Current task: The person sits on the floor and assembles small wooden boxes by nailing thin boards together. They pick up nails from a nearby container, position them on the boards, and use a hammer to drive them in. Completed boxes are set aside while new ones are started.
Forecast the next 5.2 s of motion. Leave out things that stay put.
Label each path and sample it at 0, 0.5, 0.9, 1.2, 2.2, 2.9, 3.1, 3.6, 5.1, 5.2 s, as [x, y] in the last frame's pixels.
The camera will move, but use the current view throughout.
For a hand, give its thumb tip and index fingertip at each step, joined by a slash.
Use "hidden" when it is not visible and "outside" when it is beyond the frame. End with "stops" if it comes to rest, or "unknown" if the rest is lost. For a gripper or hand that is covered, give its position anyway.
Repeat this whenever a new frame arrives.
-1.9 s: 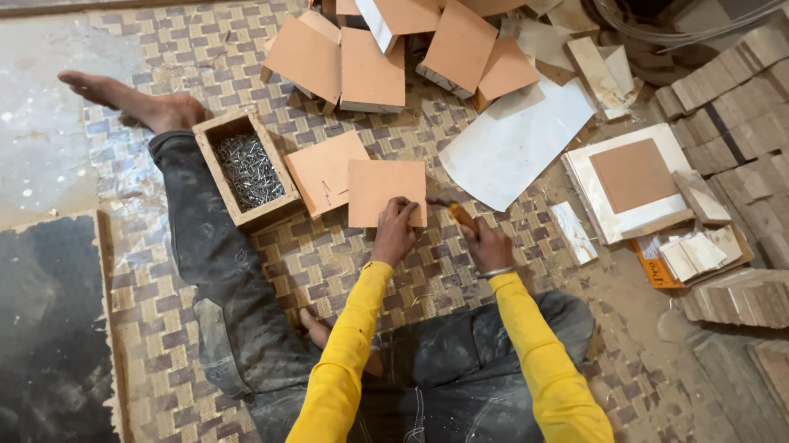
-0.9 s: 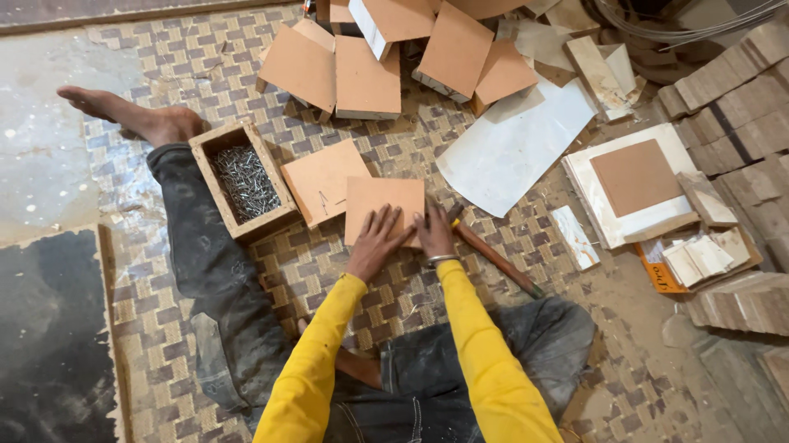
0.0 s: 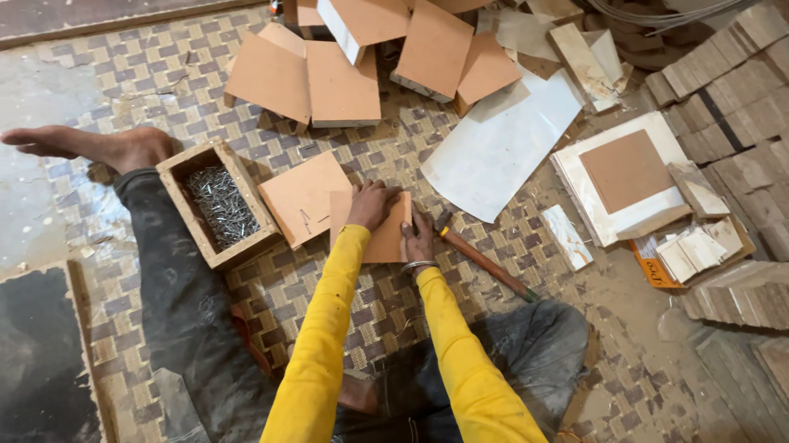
hammer with wooden handle: [481, 260] [481, 260] [481, 260] [481, 260] [481, 260] [481, 260] [481, 260] [492, 207] [463, 184] [463, 183]
small wooden box with tan top board: [371, 226] [386, 192] [392, 190] [389, 191] [386, 179] [378, 186] stops
left hand: [404, 190]/[406, 182] [422, 157]/[414, 149] [430, 153]/[423, 152] [427, 155]/[422, 154] [346, 153]/[342, 155] [412, 157]/[410, 152] [412, 158]/[412, 155] [410, 159]/[410, 156] stops
right hand: [397, 213]/[410, 188] [414, 180]/[425, 157] [417, 173]/[429, 158] [415, 175]/[427, 164] [413, 172]/[421, 147] [405, 177]/[414, 154] [405, 179]/[413, 156] [427, 179]/[433, 170] [466, 202]/[470, 206] [466, 200]/[472, 202]

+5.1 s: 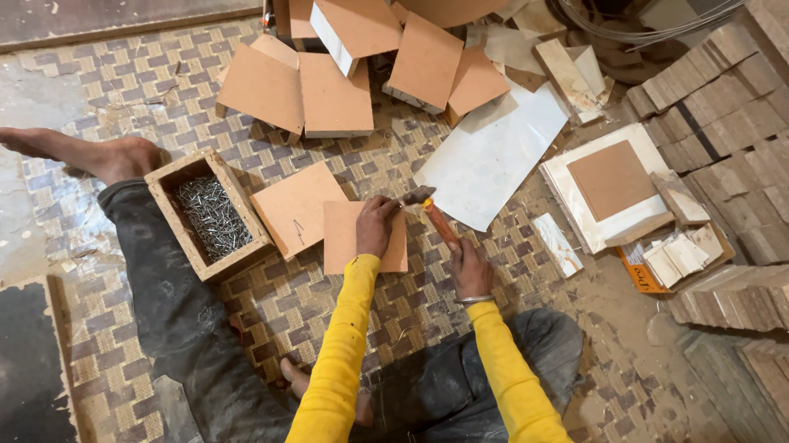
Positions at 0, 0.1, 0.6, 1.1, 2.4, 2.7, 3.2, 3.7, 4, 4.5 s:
hammer with wooden handle: [449, 236] [449, 236] [443, 232] [442, 230] [456, 210] [442, 225] [451, 211] [469, 225] [471, 239] [489, 256]
small wooden box with tan top board: [365, 237] [365, 237] [365, 237] [365, 237] [368, 230] [369, 228] [369, 226] [369, 223] [368, 219] [409, 239]
left hand: [397, 208]/[398, 201] [397, 208]/[398, 202] [399, 207]/[400, 201] [401, 207]/[400, 200] [392, 209]/[385, 174] [392, 205]/[387, 170] [393, 200]/[388, 167] [389, 196]/[386, 173] [373, 244]/[356, 248] [417, 198]/[416, 188]
right hand: [452, 243]/[457, 245] [452, 242]/[458, 241] [450, 239]/[454, 240] [451, 242]/[456, 243] [464, 220]/[471, 215] [451, 234]/[460, 231] [459, 222]/[467, 222] [473, 235]/[484, 222] [480, 251]/[483, 233] [445, 200]/[443, 201]

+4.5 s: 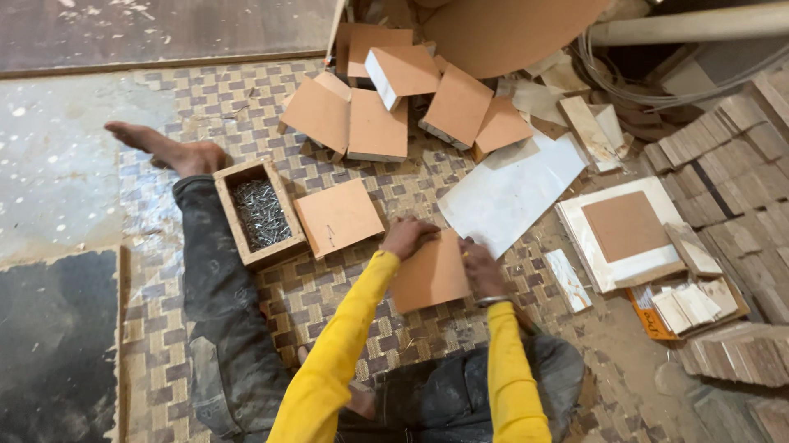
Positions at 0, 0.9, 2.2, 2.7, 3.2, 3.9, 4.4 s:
hammer with wooden handle: [512, 305] [512, 305] [512, 305] [512, 305] [521, 293] [566, 322] [566, 322]
small wooden box with tan top board: [428, 271] [423, 245] [420, 257] stops
white laminated wood strip: [567, 279] [567, 279] [567, 279] [535, 270] [503, 293] [482, 284] [479, 279]
left hand: [440, 234]/[440, 225] [334, 226]/[332, 227] [401, 249]/[399, 244] stops
right hand: [466, 239]/[465, 241] [442, 236]/[453, 229] [485, 276]/[497, 262] [512, 284]/[538, 268] [508, 316]/[519, 299] [483, 309]/[482, 282] [479, 307]/[468, 279]

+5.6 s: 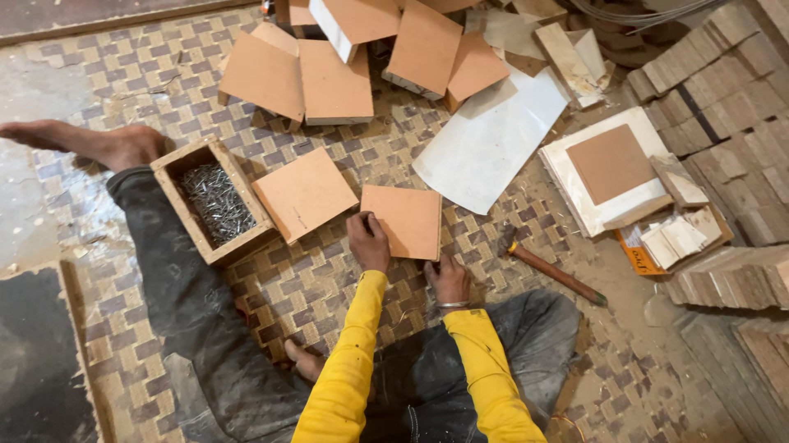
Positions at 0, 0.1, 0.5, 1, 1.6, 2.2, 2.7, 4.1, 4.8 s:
left hand: [371, 213]/[369, 215] [370, 213]/[368, 214] [371, 212]/[369, 213] [400, 222]/[395, 218] [409, 257]/[431, 238] [411, 255]/[435, 240] [411, 253]/[440, 238] stops
right hand: [424, 256]/[438, 254] [422, 256]/[438, 253] [424, 260]/[433, 250] [420, 257]/[434, 253] [420, 256]/[430, 254] [430, 252]/[437, 242] [436, 254]/[438, 239] [436, 254]/[441, 237] [430, 249]/[442, 244]

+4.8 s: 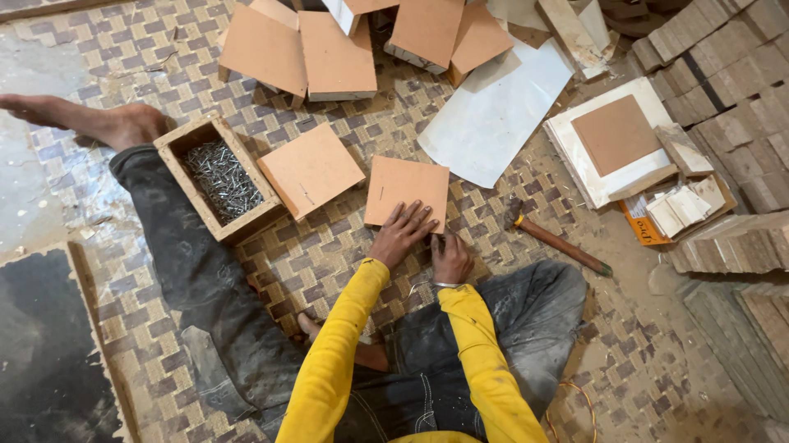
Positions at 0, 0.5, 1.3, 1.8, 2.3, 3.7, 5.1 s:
hammer with wooden handle: [557, 244] [557, 244] [557, 244] [557, 244] [557, 244] [502, 230] [498, 227]
small steel nail: [380, 193] [380, 193] [415, 208] [438, 218] stops
left hand: [418, 234]/[444, 215] [431, 240]/[440, 212] [422, 206]/[420, 199] [432, 217]/[432, 211] stops
right hand: [432, 228]/[444, 223] [444, 232]/[440, 219] [439, 227]/[439, 224] [439, 229]/[440, 223] [438, 234]/[437, 222] [469, 224]/[478, 222] [467, 224]/[477, 219]

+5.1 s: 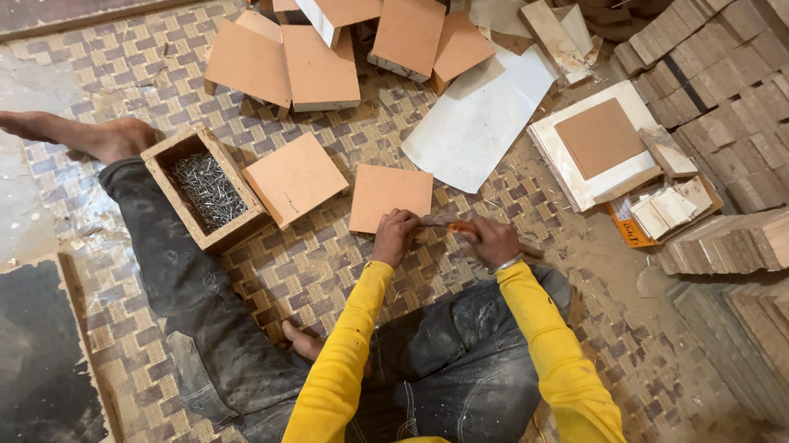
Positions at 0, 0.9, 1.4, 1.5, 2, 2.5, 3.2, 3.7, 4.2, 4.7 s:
hammer with wooden handle: [483, 233] [491, 224] [484, 236] [491, 230] [486, 221] [486, 218] [505, 238] [494, 246] stops
left hand: [422, 227]/[423, 220] [409, 230]/[420, 202] [410, 230]/[421, 201] [411, 229]/[422, 200] [413, 228]/[423, 198] [413, 228]/[421, 197] [413, 219]/[423, 194] [290, 185]/[291, 186] [402, 160]/[403, 146] [432, 173]/[426, 164]
right hand: [455, 230]/[466, 225] [475, 210]/[476, 207] [451, 228]/[466, 220] [459, 223]/[474, 220] [470, 207]/[469, 204] [476, 201]/[471, 201] [471, 223]/[485, 224] [412, 175]/[434, 155] [411, 191]/[425, 180] [411, 194]/[428, 174]

